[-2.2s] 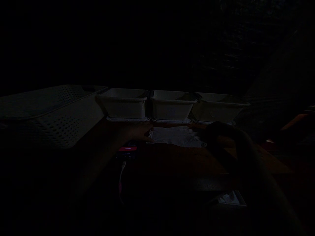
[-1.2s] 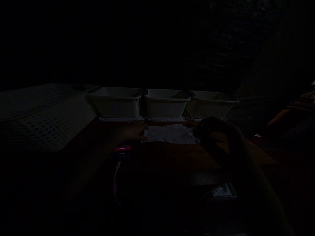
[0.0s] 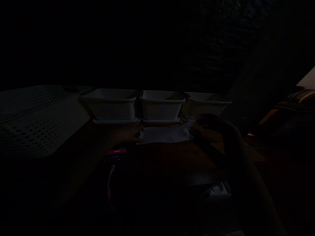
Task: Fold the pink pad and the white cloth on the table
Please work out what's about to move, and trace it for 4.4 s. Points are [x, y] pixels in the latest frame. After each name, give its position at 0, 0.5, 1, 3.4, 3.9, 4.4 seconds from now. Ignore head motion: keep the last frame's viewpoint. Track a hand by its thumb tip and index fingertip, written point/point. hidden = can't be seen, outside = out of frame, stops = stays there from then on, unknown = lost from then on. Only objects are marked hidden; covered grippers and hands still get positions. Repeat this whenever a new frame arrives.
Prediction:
right hand: [203, 121]/[198, 118] [200, 119]/[197, 117] [201, 119]/[198, 116] [194, 124]/[192, 124] [201, 137]/[196, 127] [204, 135]/[199, 126]

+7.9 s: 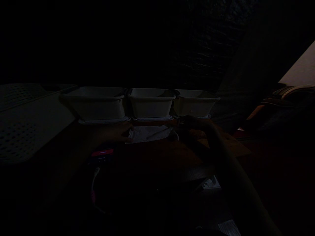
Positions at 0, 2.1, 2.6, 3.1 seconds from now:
right hand: [179, 127]/[178, 126] [193, 135]/[187, 128] [188, 135]/[185, 130] [190, 133]/[188, 124]

